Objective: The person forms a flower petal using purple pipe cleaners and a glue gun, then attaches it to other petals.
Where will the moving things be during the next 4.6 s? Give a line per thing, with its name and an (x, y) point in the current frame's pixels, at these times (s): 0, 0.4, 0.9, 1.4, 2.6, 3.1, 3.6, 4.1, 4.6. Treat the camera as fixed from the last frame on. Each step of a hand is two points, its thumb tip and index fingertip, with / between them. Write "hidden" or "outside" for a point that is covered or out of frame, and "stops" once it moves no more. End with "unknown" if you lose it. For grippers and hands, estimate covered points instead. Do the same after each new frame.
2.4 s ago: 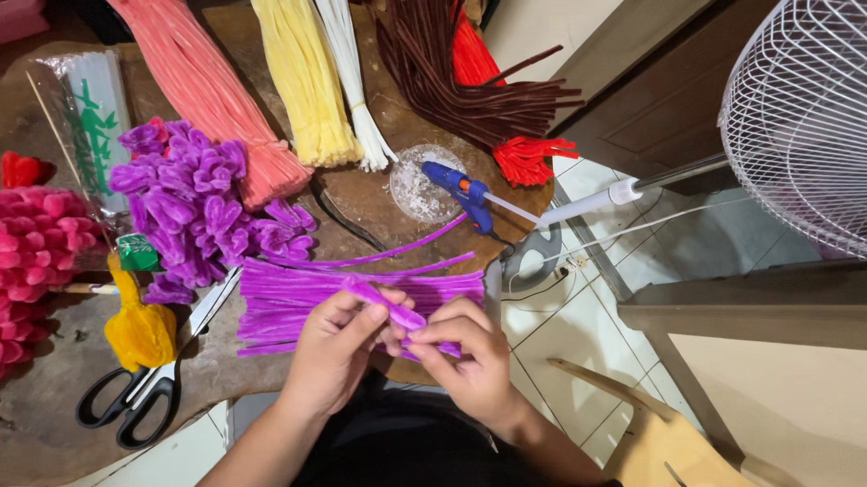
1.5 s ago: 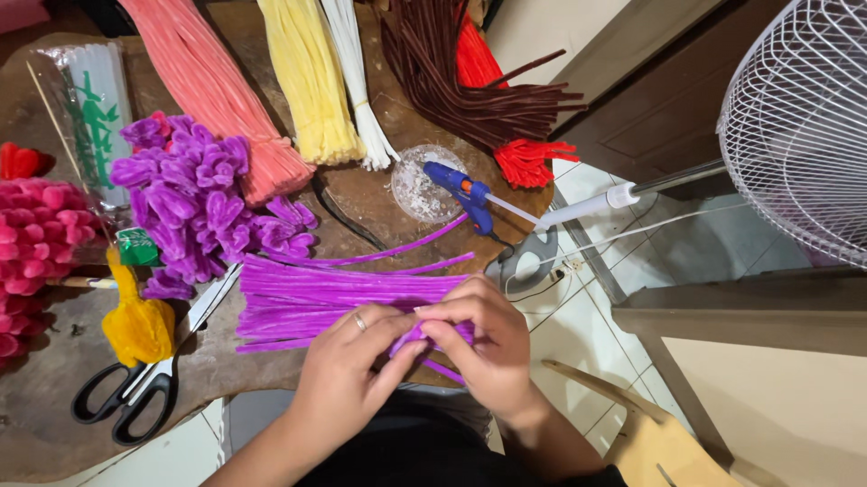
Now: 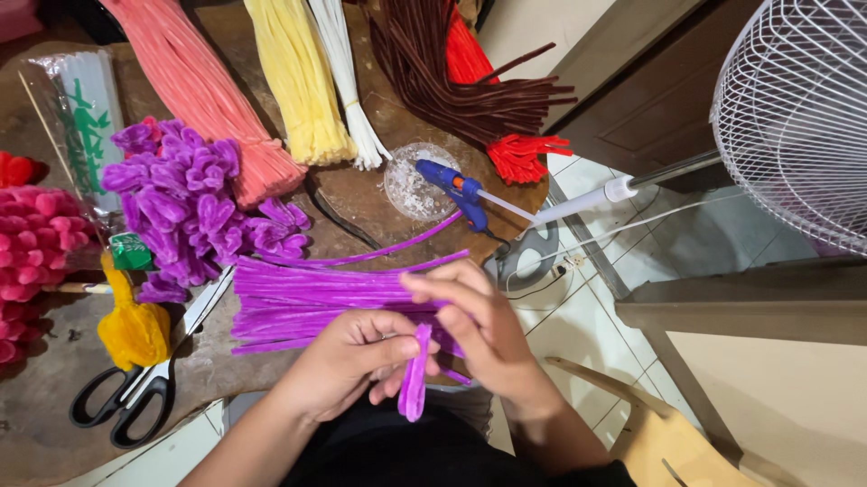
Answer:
folded purple pipe cleaner petal: (416, 372) (405, 357) (392, 343) (397, 322) (407, 354) (405, 352) (401, 354) (402, 351) (353, 340)
blue hot glue gun: (452, 187) (452, 187) (462, 178) (524, 222) (529, 277) (531, 283) (531, 283) (528, 280) (472, 190)
left hand: (421, 345)/(430, 354) (398, 336)/(415, 332) (385, 325)/(395, 324) (395, 303)/(396, 293) (405, 325)/(409, 316) (405, 323)/(407, 315) (403, 324)/(405, 317) (404, 324)/(405, 316) (343, 321)/(353, 309)
right hand: (445, 312)/(408, 279) (472, 254)/(462, 241) (469, 194)/(473, 187) (540, 241)/(518, 230) (557, 304)/(539, 257) (558, 310)/(545, 263) (553, 306)/(544, 263) (543, 302)/(535, 264) (473, 203)/(477, 192)

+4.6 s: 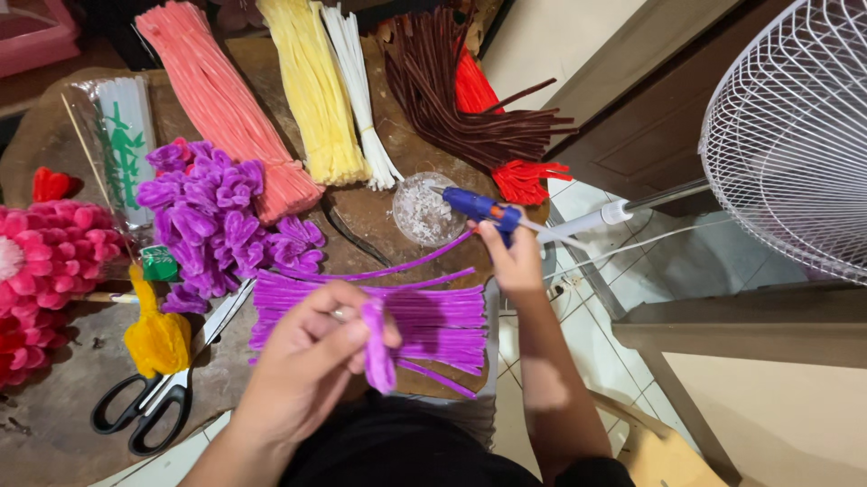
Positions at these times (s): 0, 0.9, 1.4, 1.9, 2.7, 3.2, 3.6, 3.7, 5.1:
folded purple pipe cleaner petal: (378, 346) (387, 330) (416, 332) (420, 342) (432, 358) (433, 357) (432, 355) (431, 353) (422, 356)
blue hot glue gun: (484, 211) (462, 222) stops
left hand: (369, 328)/(378, 317) (371, 310)/(383, 298) (404, 321)/(420, 312) (414, 328)/(433, 325) (426, 348)/(428, 344) (429, 352)/(428, 348) (432, 351)/(429, 348) (431, 350)/(429, 346) (427, 344)/(430, 342)
right hand: (481, 222)/(485, 212) (485, 291)/(479, 295) (423, 385)/(424, 371) (426, 396)/(424, 393) (453, 393)/(447, 365) (444, 350)/(452, 343) (441, 340)/(452, 339) (441, 338)/(452, 338) (445, 328)/(436, 328)

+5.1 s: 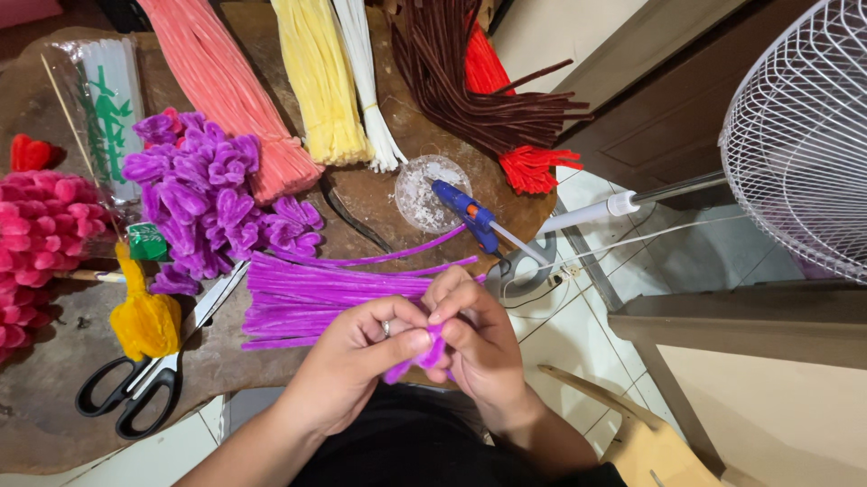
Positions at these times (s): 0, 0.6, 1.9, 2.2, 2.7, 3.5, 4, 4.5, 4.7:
folded purple pipe cleaner petal: (421, 352) (420, 351) (419, 359) (420, 384) (422, 328) (414, 389) (419, 385) (400, 327) (402, 330)
left hand: (427, 339)/(430, 337) (425, 344)/(418, 347) (433, 372)/(449, 391) (437, 373)/(453, 403) (425, 341)/(427, 338) (433, 355)/(452, 367) (429, 358)/(445, 364) (389, 308)/(409, 303) (392, 308)/(410, 306)
right hand: (447, 323)/(437, 323) (431, 338)/(427, 329) (428, 354)/(424, 348) (436, 361)/(430, 358) (441, 328)/(434, 302) (434, 344)/(427, 339) (430, 333)/(417, 334) (445, 336)/(436, 328) (401, 364)/(415, 337)

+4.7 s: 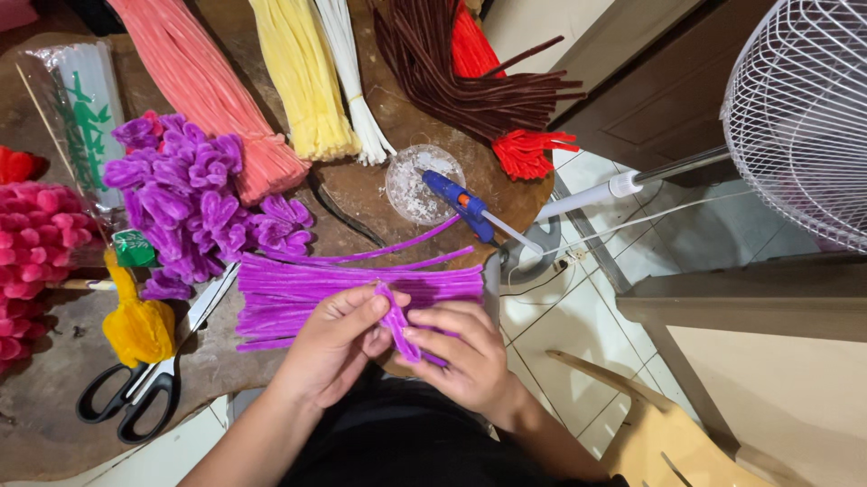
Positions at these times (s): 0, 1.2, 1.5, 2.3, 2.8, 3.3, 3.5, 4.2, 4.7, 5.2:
folded purple pipe cleaner petal: (397, 325) (391, 308) (400, 331) (419, 338) (422, 341) (422, 347) (422, 347) (417, 345) (408, 338) (405, 327)
blue hot glue gun: (458, 202) (459, 200) (484, 187) (532, 303) (529, 305) (526, 305) (529, 305) (517, 245) (459, 201) (460, 206)
left hand: (387, 302)/(405, 299) (378, 302)/(390, 284) (387, 313)/(394, 308) (412, 324)/(412, 315) (413, 329)/(415, 317) (415, 334)/(417, 322) (414, 332)/(419, 321) (411, 331)/(414, 321) (398, 324)/(401, 315) (392, 305)/(397, 303)
right hand: (397, 359)/(409, 332) (467, 222)/(472, 206) (489, 212)/(503, 203) (532, 325)/(528, 284) (531, 327)/(526, 286) (523, 320)/(527, 283) (529, 323)/(528, 282) (511, 259)/(525, 236) (458, 216)/(467, 207) (499, 274)/(500, 277)

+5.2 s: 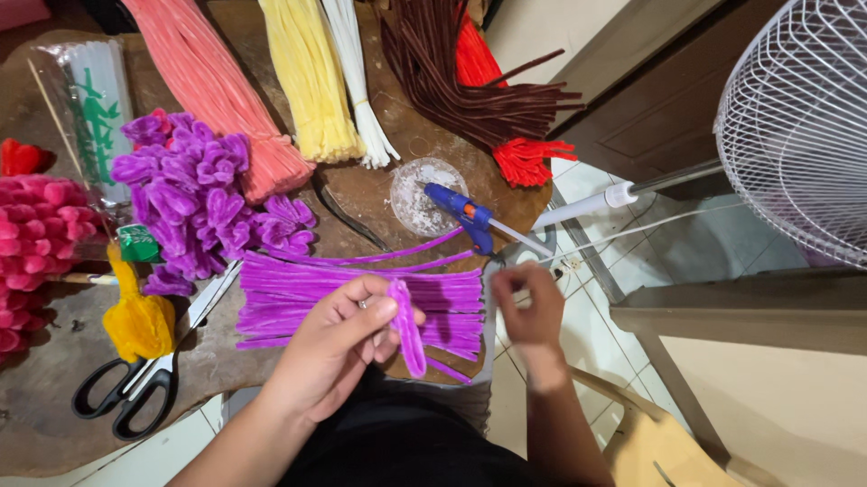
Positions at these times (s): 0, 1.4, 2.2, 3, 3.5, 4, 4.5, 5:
folded purple pipe cleaner petal: (406, 327) (426, 331) (426, 339) (425, 360) (422, 349) (417, 355) (418, 344) (405, 337)
left hand: (395, 305)/(399, 304) (416, 330)/(411, 324) (422, 336)/(423, 332) (424, 352)/(427, 351) (422, 350)/(422, 338) (423, 355)/(418, 352) (423, 342)/(415, 344) (423, 340)/(419, 346)
right hand: (497, 278)/(499, 281) (433, 342)/(443, 331) (430, 342)/(445, 330) (428, 358)/(434, 338) (431, 341)/(434, 332) (426, 350)/(430, 340) (428, 336)/(426, 326) (425, 344)/(424, 329)

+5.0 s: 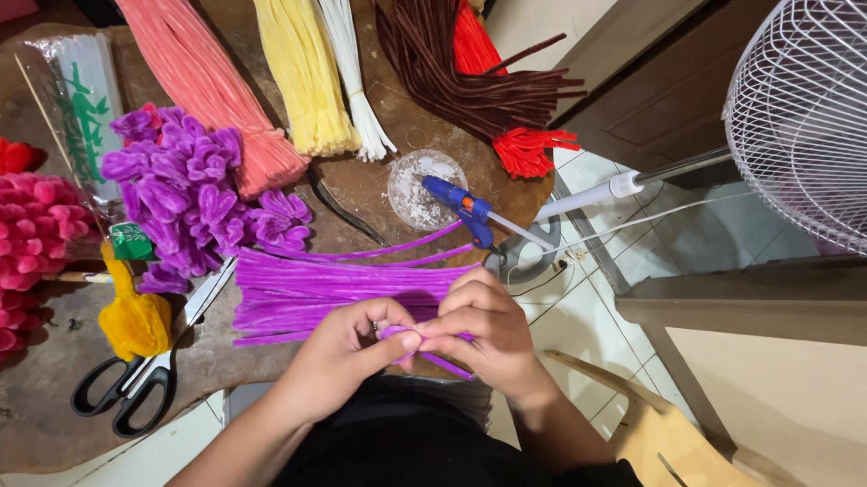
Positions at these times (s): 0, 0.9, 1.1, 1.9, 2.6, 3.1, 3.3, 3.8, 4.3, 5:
folded purple pipe cleaner petal: (401, 337) (411, 344) (399, 375) (393, 406) (416, 289) (369, 280) (410, 326) (428, 361) (439, 384) (446, 351)
left hand: (419, 339)/(416, 345) (418, 346)/(411, 376) (412, 369)/(408, 399) (403, 399)/(403, 388) (440, 303)/(471, 278) (389, 292)/(417, 317) (422, 344)/(438, 381) (438, 387)/(428, 427) (438, 417)/(409, 447) (421, 360)/(417, 376)
right hand: (421, 344)/(419, 328) (428, 355)/(429, 333) (431, 385)/(423, 371) (421, 411)/(414, 400) (438, 304)/(446, 302) (460, 310)/(449, 298) (446, 316)/(439, 291) (442, 357)/(444, 327) (439, 349)/(427, 325) (453, 328)/(451, 315)

